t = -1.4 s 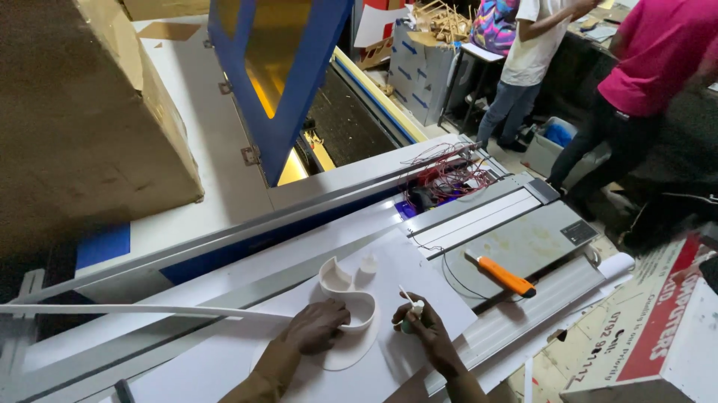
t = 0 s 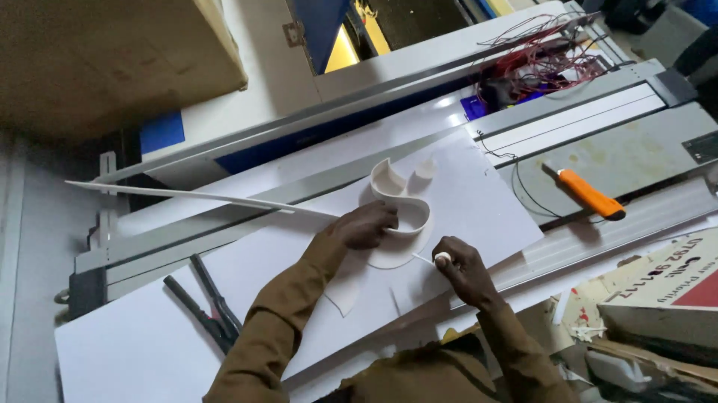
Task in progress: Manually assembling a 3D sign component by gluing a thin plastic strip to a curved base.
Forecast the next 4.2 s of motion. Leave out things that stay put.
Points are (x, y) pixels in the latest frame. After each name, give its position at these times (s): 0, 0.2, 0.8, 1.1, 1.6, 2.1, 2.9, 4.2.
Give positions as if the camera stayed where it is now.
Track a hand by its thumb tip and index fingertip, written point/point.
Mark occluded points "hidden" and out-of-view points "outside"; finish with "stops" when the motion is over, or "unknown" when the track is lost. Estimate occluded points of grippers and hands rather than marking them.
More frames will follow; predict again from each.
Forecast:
green spray bottle with white nozzle: (443, 260) (432, 252) (463, 200) stops
left hand: (383, 235)/(393, 231) (381, 234)/(396, 223) (383, 235)/(391, 227) (383, 236)/(389, 233) (381, 238)/(390, 234) (386, 242)/(395, 226) (387, 242)/(395, 224) (373, 227)/(380, 223)
right hand: (434, 256)/(433, 263) (425, 244)/(430, 252) (457, 196)/(465, 181) (517, 228)/(569, 196) (409, 228)/(427, 193) (411, 223)/(419, 188) (408, 219)/(417, 181) (411, 210)/(411, 168)

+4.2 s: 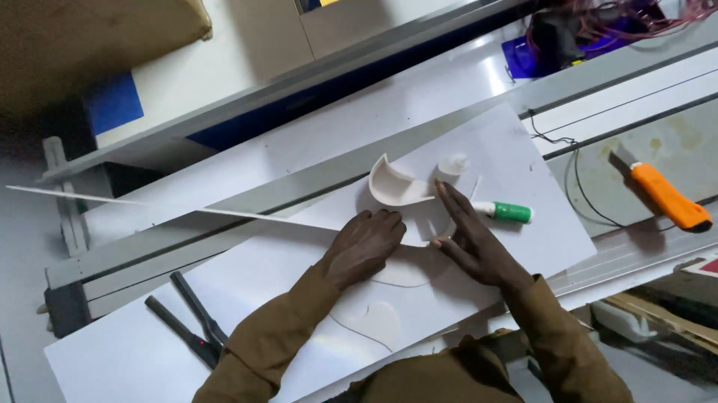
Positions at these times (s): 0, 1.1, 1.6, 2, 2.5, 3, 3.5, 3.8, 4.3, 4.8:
long white plastic strip: (314, 227) (317, 226) (316, 231) (320, 233) (315, 226) (311, 227) (314, 229) (307, 232) (310, 245) (309, 256)
left hand: (384, 244)/(392, 240) (383, 232)/(385, 245) (385, 231)/(390, 243) (401, 252)/(395, 251) (401, 243)/(398, 237) (399, 249)/(398, 232) (396, 251)/(399, 241) (396, 251)/(401, 239) (414, 252)/(423, 224) (391, 255)/(413, 241)
right hand: (434, 241)/(438, 185) (437, 252)/(433, 238) (424, 249)/(403, 217) (421, 249)/(396, 216) (437, 248)/(400, 218) (429, 251)/(405, 218) (424, 271)/(408, 225) (436, 292)/(406, 226) (433, 298)/(405, 233) (426, 297)/(408, 247)

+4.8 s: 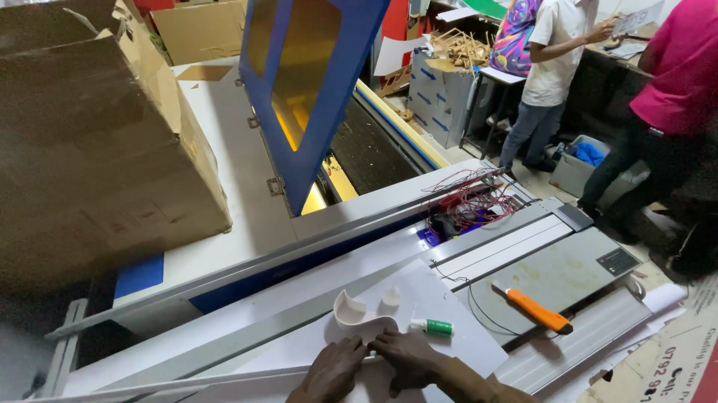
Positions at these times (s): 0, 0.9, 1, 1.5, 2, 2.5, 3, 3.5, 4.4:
long white plastic strip: (286, 371) (307, 382) (309, 386) (313, 379) (357, 333) (300, 379) (291, 386) (281, 369) (291, 349)
left hand: (353, 368)/(370, 354) (381, 371)/(378, 355) (383, 375)/(378, 360) (386, 377)/(380, 358) (386, 314)/(383, 308) (378, 366)/(374, 363) (383, 378)/(395, 349) (332, 368)/(346, 366) (347, 362)/(355, 362)
right hand: (385, 400)/(366, 356) (389, 391)/(364, 326) (386, 383)/(366, 336) (383, 379)/(368, 342) (369, 371)/(362, 340) (394, 398)/(381, 354) outside/(363, 347) (390, 399)/(383, 363) (394, 401)/(384, 360)

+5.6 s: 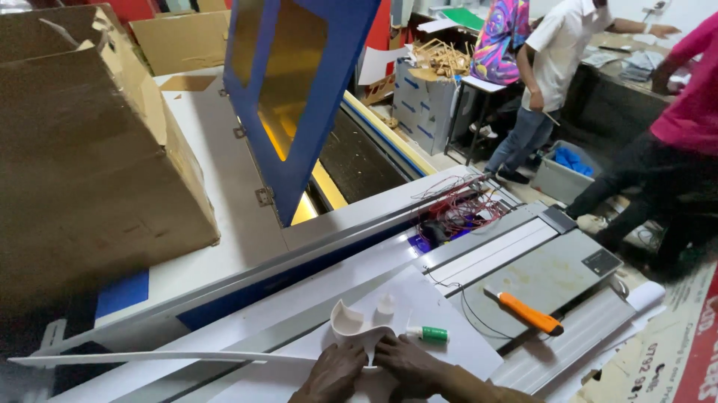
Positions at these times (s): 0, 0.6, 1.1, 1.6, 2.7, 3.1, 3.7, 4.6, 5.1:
long white plastic strip: (294, 359) (293, 363) (291, 367) (287, 367) (353, 338) (358, 336) (285, 375) stops
left hand: (354, 379)/(366, 367) (372, 382)/(382, 342) (375, 382)/(381, 367) (350, 370)/(345, 363) (355, 367)/(345, 366) (356, 366)/(349, 370) (343, 372)/(354, 366) (350, 371)/(350, 363) (352, 370)/(351, 366)
right hand: outside/(368, 366) (377, 388)/(359, 363) (366, 369)/(373, 359) (368, 367)/(368, 362) (370, 364)/(376, 367) (368, 365)/(375, 358) (369, 365)/(379, 362) (403, 333)/(412, 314) (383, 301)/(386, 291)

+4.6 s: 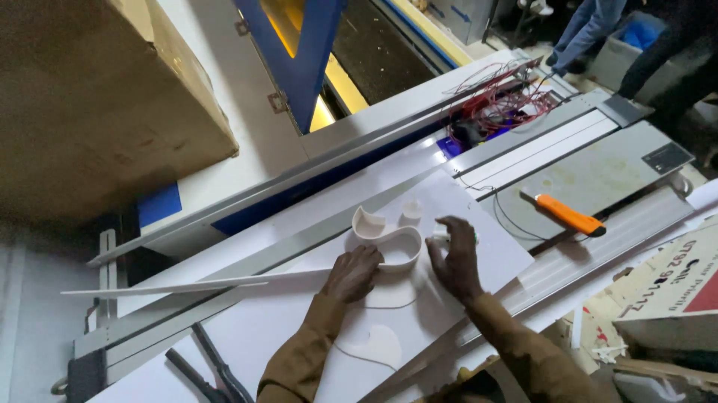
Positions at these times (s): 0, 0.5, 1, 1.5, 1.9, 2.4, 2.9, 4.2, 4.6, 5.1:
translucent white glue bottle: (412, 210) (422, 206) (415, 263) (411, 264) (415, 264) (428, 273) (404, 276) (407, 280) (425, 282) (451, 257)
right hand: (429, 239)/(438, 220) (407, 208)/(411, 198) (406, 271)/(402, 255) (404, 274)/(403, 251) (410, 272)/(409, 241) (412, 277)/(421, 260) (388, 277)/(390, 262) (388, 281)/(393, 270) (407, 280)/(413, 268) (429, 260)/(443, 240)

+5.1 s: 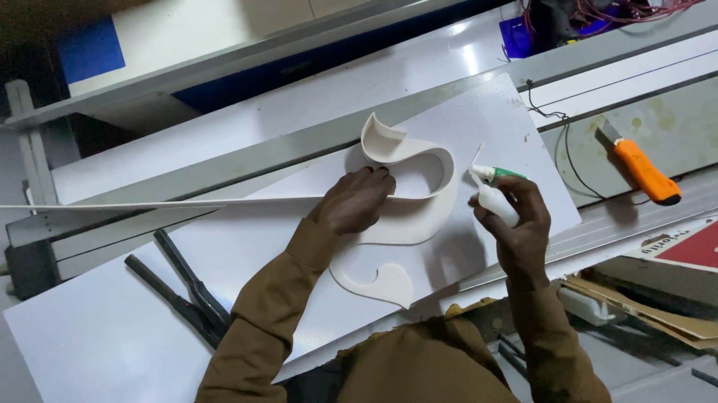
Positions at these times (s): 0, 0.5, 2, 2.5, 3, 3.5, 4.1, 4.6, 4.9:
long white plastic strip: (303, 200) (304, 199) (291, 186) (294, 197) (297, 202) (306, 196) (303, 193) stops
translucent white glue bottle: (496, 203) (469, 128) stops
left hand: (376, 197)/(382, 198) (380, 195)/(382, 198) (337, 187)/(351, 190) (345, 191)/(354, 194) (355, 186)/(358, 192) (366, 171)/(367, 187) (393, 171)/(373, 180) stops
right hand: (475, 209)/(500, 186) (467, 142)/(484, 94) (413, 202)/(418, 201) (422, 200)/(423, 207) (423, 211)/(421, 210) (422, 205)/(422, 210) (423, 210)/(425, 215) (421, 208)/(423, 210) (436, 199)/(434, 197)

